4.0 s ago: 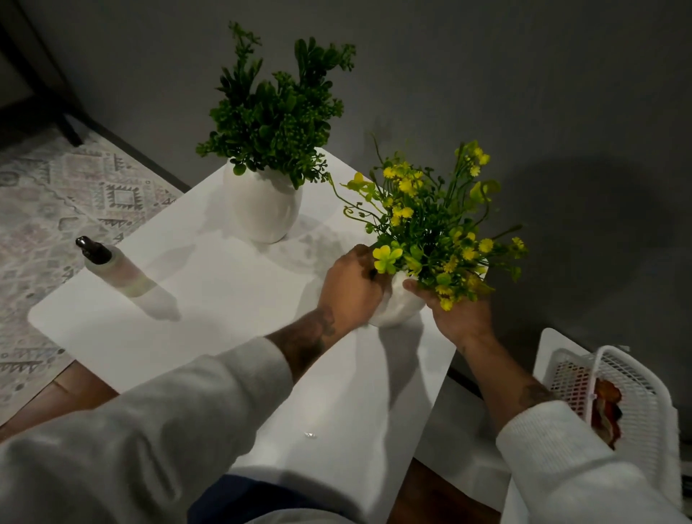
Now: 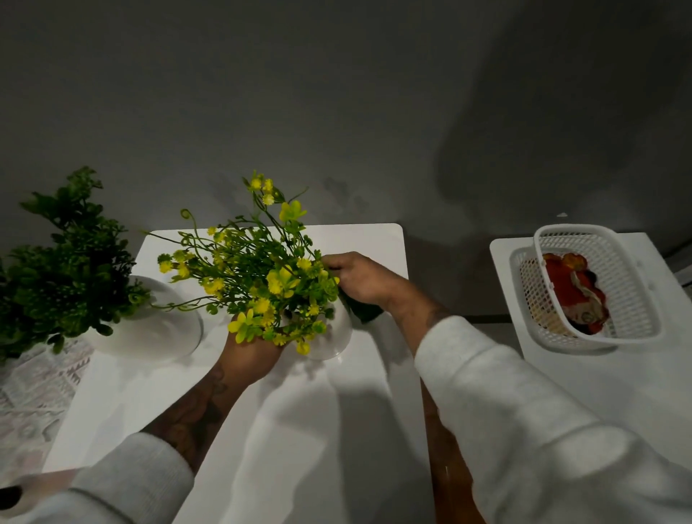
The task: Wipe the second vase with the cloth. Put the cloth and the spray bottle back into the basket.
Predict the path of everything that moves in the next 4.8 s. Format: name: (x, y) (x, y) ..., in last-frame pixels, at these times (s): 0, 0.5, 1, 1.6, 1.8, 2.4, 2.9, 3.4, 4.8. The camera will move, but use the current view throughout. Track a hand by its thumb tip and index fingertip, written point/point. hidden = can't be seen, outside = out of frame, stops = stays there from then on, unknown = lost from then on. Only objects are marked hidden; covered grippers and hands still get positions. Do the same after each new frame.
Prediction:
green cloth: (364, 309) (358, 336) (349, 377) (373, 386) (394, 399) (607, 309) (620, 261) (599, 254) hidden
right hand: (326, 278)/(308, 274) (356, 306)/(342, 298) (366, 356)/(361, 335) (383, 351)/(379, 332) (413, 361)/(407, 346) (640, 322)/(606, 299) (642, 261)/(628, 254) (606, 250)/(582, 242) (88, 511)/(79, 486)

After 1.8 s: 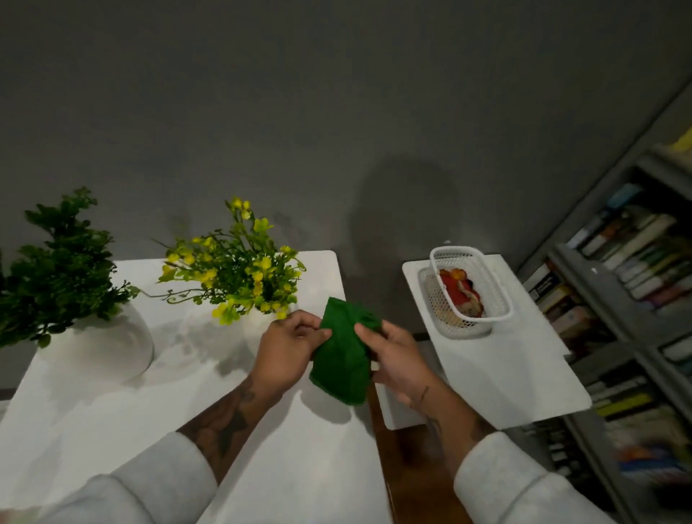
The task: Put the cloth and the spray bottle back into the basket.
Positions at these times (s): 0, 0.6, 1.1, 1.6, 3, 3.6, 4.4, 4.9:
green cloth: (345, 352) (462, 276) (476, 264) (467, 263) hidden hidden (466, 290) (466, 290)
small clear spray bottle with black nozzle: outside outside outside outside outside outside (329, 350) (479, 268)
left hand: (329, 333)/(324, 332) (450, 243)/(458, 242) (450, 256)/(450, 246) (460, 275)/(455, 274) outside outside (352, 359)/(334, 345) (468, 285)/(455, 267)
right hand: (355, 328)/(349, 322) (482, 286)/(465, 277) (490, 264)/(481, 261) (470, 260)/(457, 257) (65, 505)/(49, 488) outside (331, 347)/(331, 345) (489, 256)/(487, 255)

